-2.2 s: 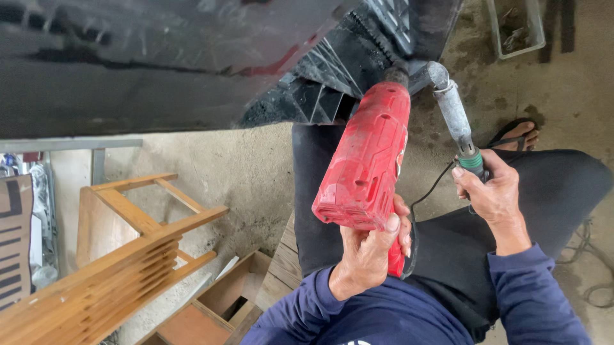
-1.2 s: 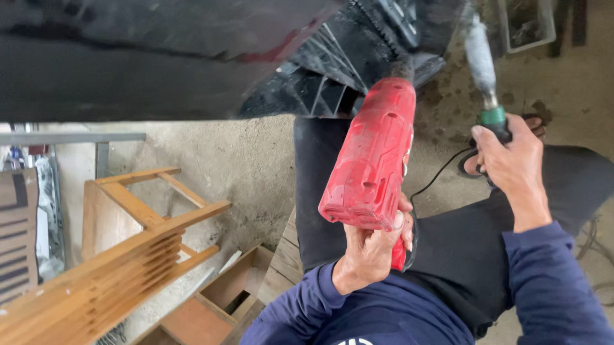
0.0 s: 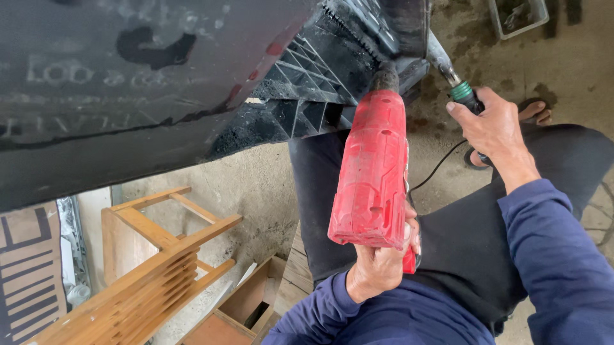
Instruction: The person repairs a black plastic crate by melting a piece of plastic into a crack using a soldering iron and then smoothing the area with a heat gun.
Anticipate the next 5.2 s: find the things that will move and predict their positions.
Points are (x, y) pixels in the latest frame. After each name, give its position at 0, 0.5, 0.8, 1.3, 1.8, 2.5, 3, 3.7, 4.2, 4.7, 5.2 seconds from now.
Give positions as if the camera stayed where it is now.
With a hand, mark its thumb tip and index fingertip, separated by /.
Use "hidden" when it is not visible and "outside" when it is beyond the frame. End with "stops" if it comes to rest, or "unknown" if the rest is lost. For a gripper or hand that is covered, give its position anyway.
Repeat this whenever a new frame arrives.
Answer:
red heat gun: (373, 165) (372, 165) (372, 166) (422, 168) (449, 173) (452, 168) (454, 165) (437, 166) (409, 164) (377, 158) (378, 156)
left hand: (407, 226)/(407, 211) (404, 228)/(405, 210) (402, 226)/(405, 210) (434, 245)/(415, 200) (447, 242)/(415, 182) (451, 239)/(417, 178) (454, 237)/(419, 177) (444, 238)/(408, 178) (420, 233)/(418, 230) (393, 225)/(401, 222) (400, 215)/(403, 215)

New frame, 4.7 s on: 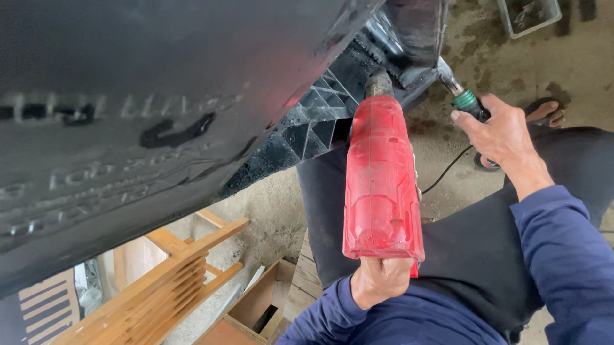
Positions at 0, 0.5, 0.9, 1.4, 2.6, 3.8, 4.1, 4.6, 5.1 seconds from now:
left hand: (399, 241)/(407, 240) (405, 231)/(409, 232) (398, 226)/(401, 219) (404, 237)/(412, 237) (397, 231)/(404, 224) (405, 241)/(414, 237) (404, 240)/(412, 237) (404, 242)/(414, 237) (409, 241)/(425, 234)

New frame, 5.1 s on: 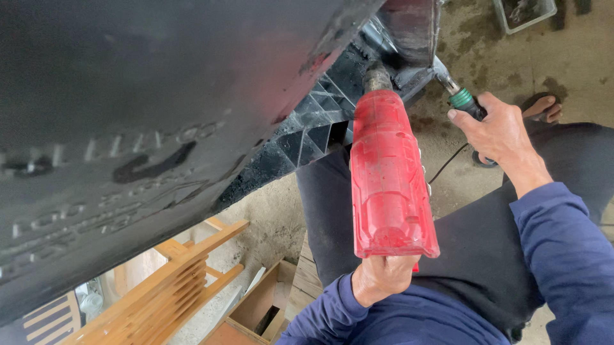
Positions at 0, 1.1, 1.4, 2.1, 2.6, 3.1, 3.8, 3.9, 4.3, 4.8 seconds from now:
red heat gun: (389, 170) (402, 179) (405, 181) (419, 187) (418, 188) (419, 189) (426, 182) (425, 181) (418, 179) (416, 179)
left hand: (406, 238)/(422, 231) (425, 248)/(429, 242) (429, 250)/(431, 243) (449, 248)/(451, 221) (450, 252)/(451, 224) (449, 245)/(451, 217) (454, 256)/(451, 224) (453, 254)/(453, 225) (449, 252)/(449, 225) (445, 244)/(451, 224)

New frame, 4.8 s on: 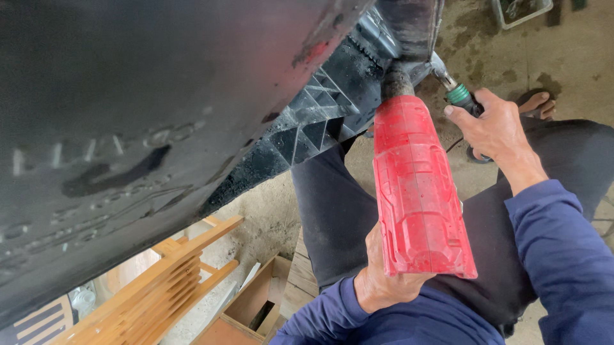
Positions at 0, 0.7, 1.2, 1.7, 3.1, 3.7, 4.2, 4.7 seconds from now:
red heat gun: (416, 179) (402, 167) (401, 166) (397, 165) (399, 195) (401, 206) (395, 198) (393, 204)
soldering iron with green and black handle: (451, 84) (452, 85) (454, 86) (453, 84) (477, 95) (474, 162) (469, 156) (462, 163)
left hand: (446, 246)/(453, 225) (432, 239)/(433, 234) (428, 237)/(435, 235) (421, 236)/(427, 233) (421, 265)/(431, 252) (433, 279)/(430, 249) (426, 267)/(427, 242) (423, 262)/(419, 230)
right hand: (448, 111)/(469, 115) (449, 111)/(470, 115) (450, 112)/(470, 118) (449, 112)/(470, 115) (472, 129)/(484, 115) (481, 198)/(497, 162) (477, 190)/(494, 153) (469, 197)/(483, 160)

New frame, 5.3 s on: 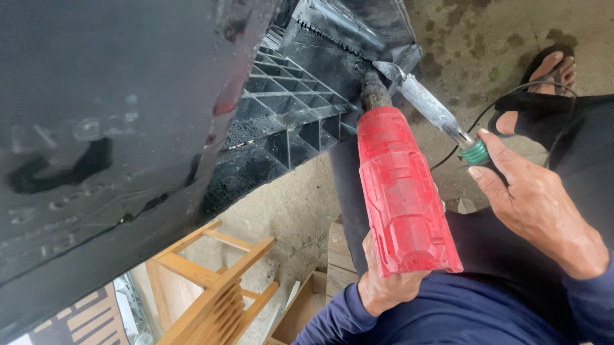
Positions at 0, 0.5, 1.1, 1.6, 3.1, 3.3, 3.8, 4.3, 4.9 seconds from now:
red heat gun: (400, 184) (403, 187) (408, 185) (399, 187) (390, 178) (389, 179) (388, 179) (384, 181) (383, 183)
soldering iron with green and black handle: (461, 139) (475, 136) (469, 135) (466, 139) (481, 120) (481, 121) (472, 124) (469, 127) (465, 136)
left hand: (446, 248)/(437, 221) (449, 239)/(440, 210) (450, 244)/(436, 206) (377, 220)/(414, 188) (424, 235)/(410, 191) (423, 235)/(409, 192) (420, 237)/(410, 195) (417, 240)/(409, 198) (417, 241)/(412, 202)
right hand: (475, 173)/(483, 133) (487, 171)/(492, 134) (483, 167)/(486, 132) (483, 170)/(485, 133) (494, 156)/(507, 111) (495, 157)/(508, 113) (487, 160)/(495, 116) (484, 164)/(495, 120) (480, 170)/(483, 128)

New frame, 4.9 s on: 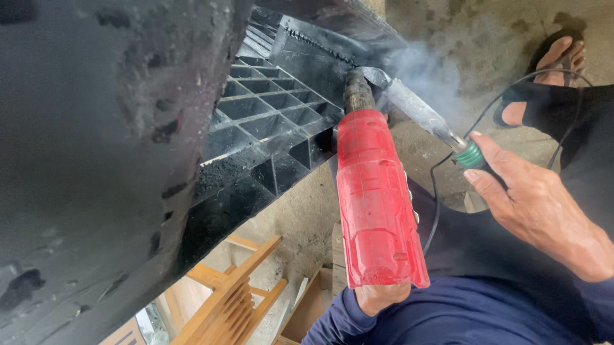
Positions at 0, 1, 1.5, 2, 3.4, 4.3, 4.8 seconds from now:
red heat gun: (374, 192) (383, 203) (391, 203) (395, 206) (380, 206) (380, 190) (381, 184)
soldering iron with green and black handle: (454, 142) (431, 137) (421, 138) (422, 138) (440, 137) (453, 136) (456, 137)
left hand: (409, 251)/(405, 210) (417, 262)/(423, 232) (429, 264)/(433, 233) (434, 260)/(438, 228) (425, 258)/(429, 225) (422, 262)/(427, 230) (413, 253)/(425, 241)
right hand: (471, 177)/(472, 134) (432, 160)/(439, 149) (420, 160)/(422, 157) (421, 159)/(421, 159) (443, 160)/(441, 160) (478, 182)/(485, 137) (487, 175)/(485, 133)

